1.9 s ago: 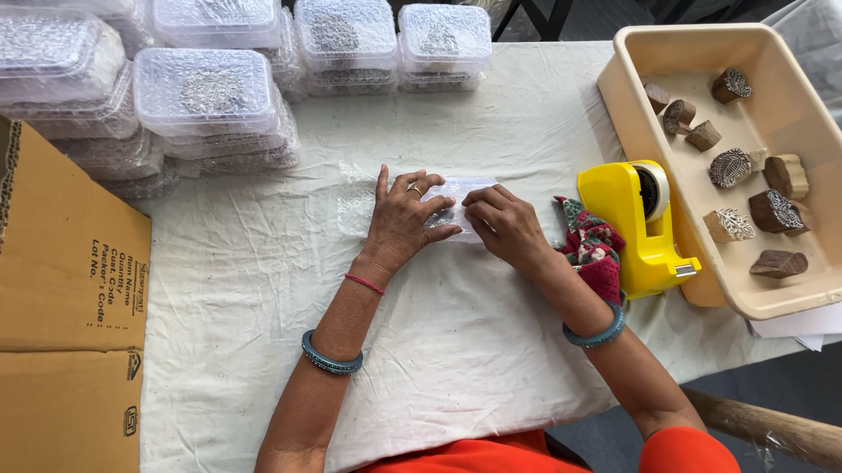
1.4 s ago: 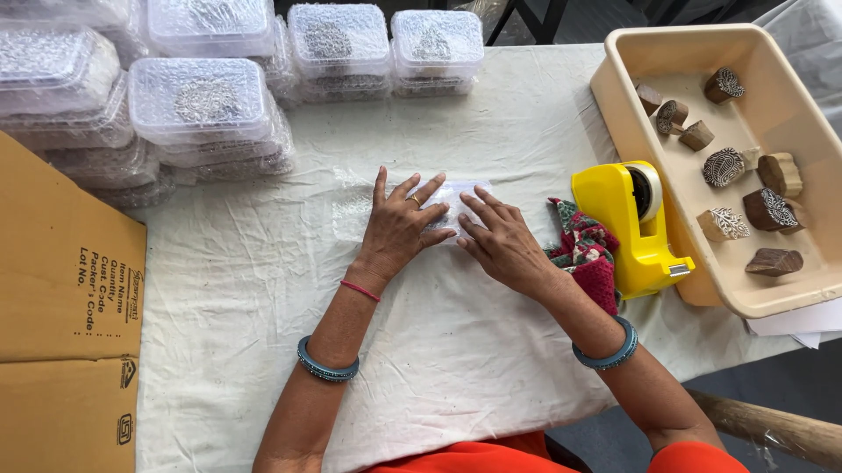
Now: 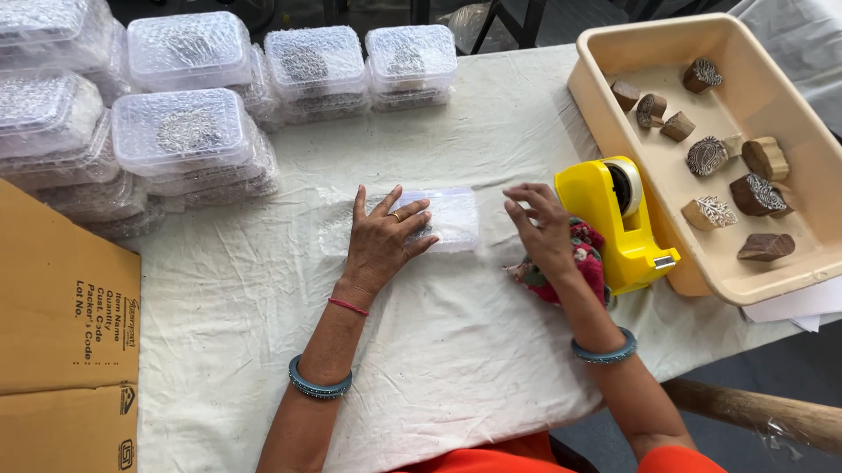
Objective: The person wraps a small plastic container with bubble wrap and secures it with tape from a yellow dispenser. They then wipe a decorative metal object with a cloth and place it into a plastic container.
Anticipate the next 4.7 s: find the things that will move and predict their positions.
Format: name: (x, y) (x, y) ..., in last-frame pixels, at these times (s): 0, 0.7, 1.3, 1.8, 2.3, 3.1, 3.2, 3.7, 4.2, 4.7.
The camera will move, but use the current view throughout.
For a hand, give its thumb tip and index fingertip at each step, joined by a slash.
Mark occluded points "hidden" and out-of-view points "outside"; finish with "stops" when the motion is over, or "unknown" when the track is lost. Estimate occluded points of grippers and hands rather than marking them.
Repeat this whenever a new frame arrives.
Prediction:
strip of clear tape: hidden hidden hidden (652, 227) (662, 285) (441, 207) (436, 204) (426, 206) hidden hidden
left hand: (437, 243)/(427, 224) (435, 242)/(427, 220) (436, 245)/(427, 224) (436, 244)/(426, 222) (436, 242)/(426, 220) (434, 240)/(422, 220) (434, 238)/(423, 219) (436, 241)/(422, 221) (438, 239)/(425, 220) (442, 243)/(417, 197)
right hand: (507, 201)/(506, 190) (481, 233)/(489, 225) (665, 252)/(668, 248) (671, 249)/(675, 251) (669, 283)/(666, 288) (441, 200)/(447, 204) (432, 198)/(442, 203) (425, 200)/(438, 202) (444, 212)/(485, 200) (452, 222)/(448, 206)

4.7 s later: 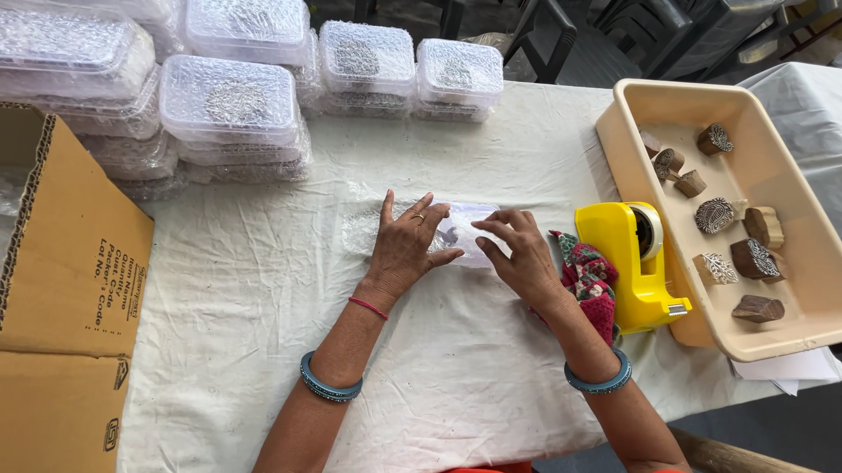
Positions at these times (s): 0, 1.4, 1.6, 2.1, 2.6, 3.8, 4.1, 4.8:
strip of clear tape: hidden hidden (674, 281) (670, 330) hidden (451, 238) hidden hidden
left hand: (463, 258)/(447, 210) (453, 261)/(443, 240) stops
right hand: (479, 240)/(477, 223) (671, 297)/(675, 299) (687, 299)/(687, 302) (673, 333)/(667, 339) (522, 271)/(524, 268) (453, 246)/(459, 226) (458, 246)/(469, 199) (481, 215)/(477, 199)

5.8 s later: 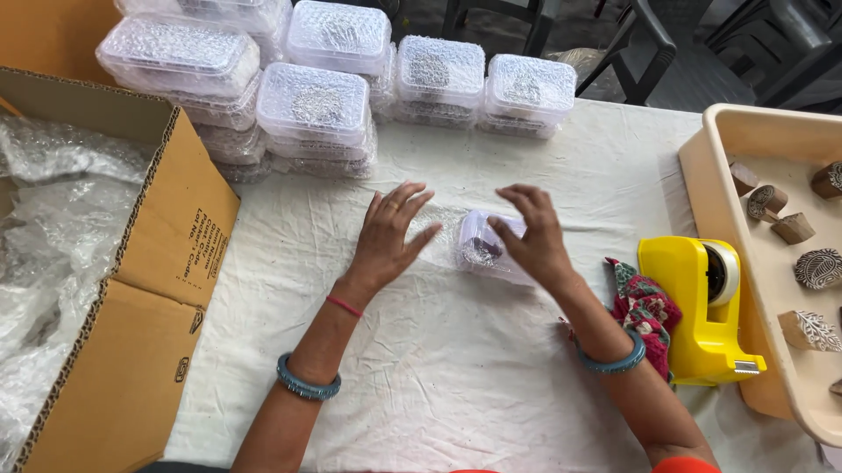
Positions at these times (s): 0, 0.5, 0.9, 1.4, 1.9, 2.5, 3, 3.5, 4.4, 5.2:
left hand: (441, 230)/(431, 193) (452, 204)/(453, 210) (424, 230)/(433, 232) (434, 274)/(398, 207) (417, 244)/(412, 217) (441, 221)/(398, 198) (444, 221)/(434, 182) (477, 216)/(479, 180) (428, 202)/(433, 186) (479, 246)/(486, 223)
right hand: (484, 228)/(494, 195) (478, 244)/(484, 202) (476, 241)/(453, 217) (474, 236)/(455, 230) (455, 246)/(455, 230) (456, 245)/(458, 237) (511, 221)/(521, 193) (524, 230)/(525, 199) (496, 253)/(492, 249) (495, 249)/(496, 246)

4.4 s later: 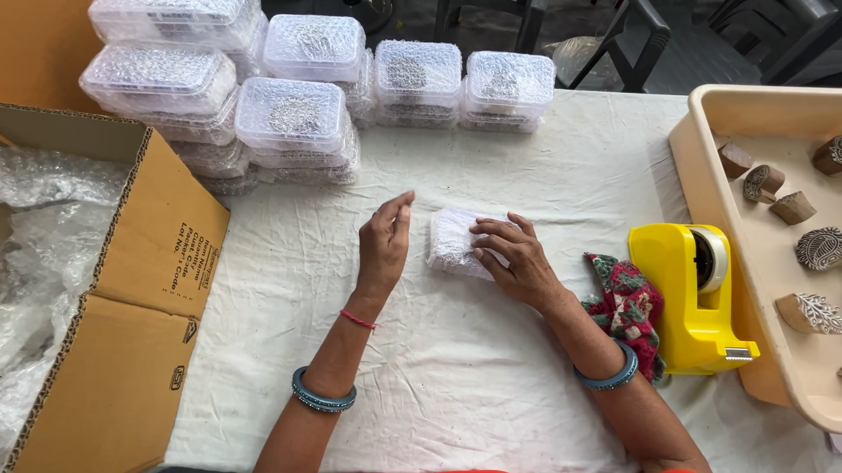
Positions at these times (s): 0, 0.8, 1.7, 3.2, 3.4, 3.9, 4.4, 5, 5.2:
strip of clear tape: hidden hidden hidden hidden hidden (734, 329) (725, 383) (708, 380) (643, 343)
left hand: (405, 207)/(410, 191) (461, 248)/(467, 224) (430, 228)/(437, 206) (453, 259)/(462, 234) (452, 260)/(462, 235) (453, 259)/(461, 234) (452, 258)/(462, 234) (458, 250)/(462, 222) (458, 252)/(461, 224)
right hand: (476, 253)/(473, 249) (475, 250)/(476, 246) (475, 246)/(480, 236) (733, 338)/(733, 332) (727, 340)/(729, 340) (753, 361)/(748, 373) (729, 389)/(725, 392) (715, 389)/(713, 400) (638, 340)/(636, 346)

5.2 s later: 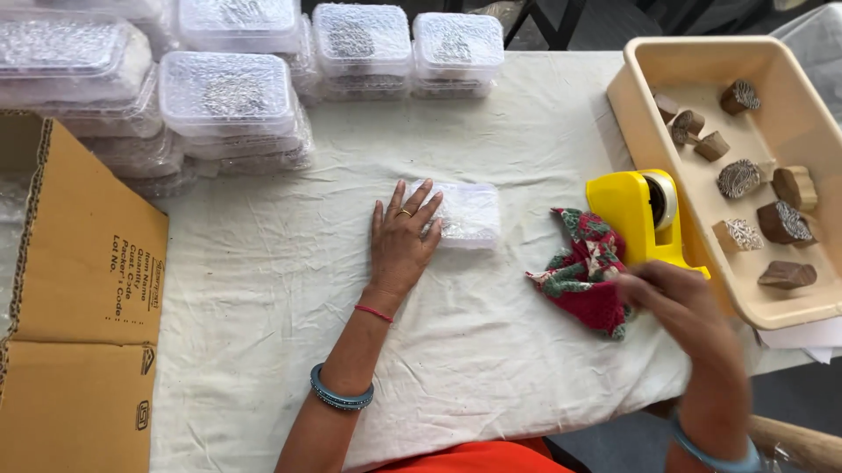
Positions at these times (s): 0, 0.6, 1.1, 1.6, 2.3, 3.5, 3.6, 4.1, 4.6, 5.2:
small plastic container in bubble wrap: (453, 214) (450, 215) (457, 215) (466, 219) (461, 222) (456, 216) (456, 217) (459, 214) (459, 214) (463, 198)
strip of clear tape: (620, 286) (446, 211) hidden hidden hidden hidden hidden hidden hidden hidden
strip of clear tape: hidden hidden hidden hidden (694, 246) hidden hidden (446, 198) hidden hidden
left hand: (442, 223)/(441, 194) (442, 223)/(439, 193) (442, 222)/(439, 193) (442, 226)/(429, 185) (438, 230)/(431, 196) (443, 223)/(430, 188) (444, 223)/(431, 189) (443, 223)/(432, 188) (446, 222)/(434, 188) (409, 203)/(404, 176)
right hand: (623, 283)/(620, 289) (445, 207)/(461, 209) (461, 217)/(491, 171) (735, 255)/(736, 248) (706, 269)/(707, 272) (582, 245)/(579, 243) (507, 227)/(509, 227) (445, 197)/(459, 194) (464, 201)/(496, 180) (497, 208)/(505, 183)

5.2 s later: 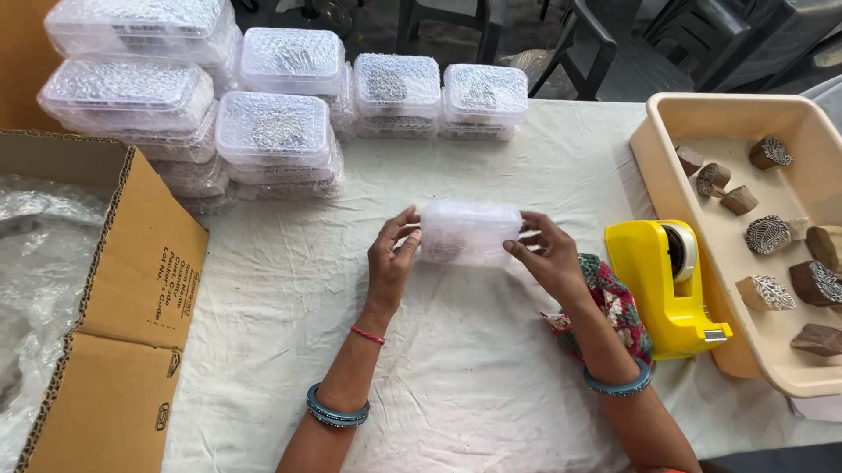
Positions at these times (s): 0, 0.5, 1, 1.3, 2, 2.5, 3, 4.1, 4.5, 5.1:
small plastic container in bubble wrap: (470, 233) (460, 235) (471, 231) (464, 234) (459, 242) (450, 244) (456, 240) (441, 251) (441, 253) (385, 236)
left hand: (418, 234)/(414, 208) (432, 239)/(416, 207) (435, 251)/(431, 215) (418, 258)/(414, 211) (416, 232)/(410, 205) (397, 227)/(393, 206) (394, 221)/(405, 201) (413, 239)/(397, 215) (394, 234)/(405, 226) (334, 220)/(349, 205)
right hand: (503, 244)/(513, 221) (496, 244)/(510, 219) (498, 250)/(515, 220) (505, 255)/(510, 230) (496, 260)/(499, 244) (484, 262)/(511, 215) (472, 282)/(503, 216) (487, 263)/(490, 232) (485, 261)/(490, 234) (410, 285)/(403, 204)

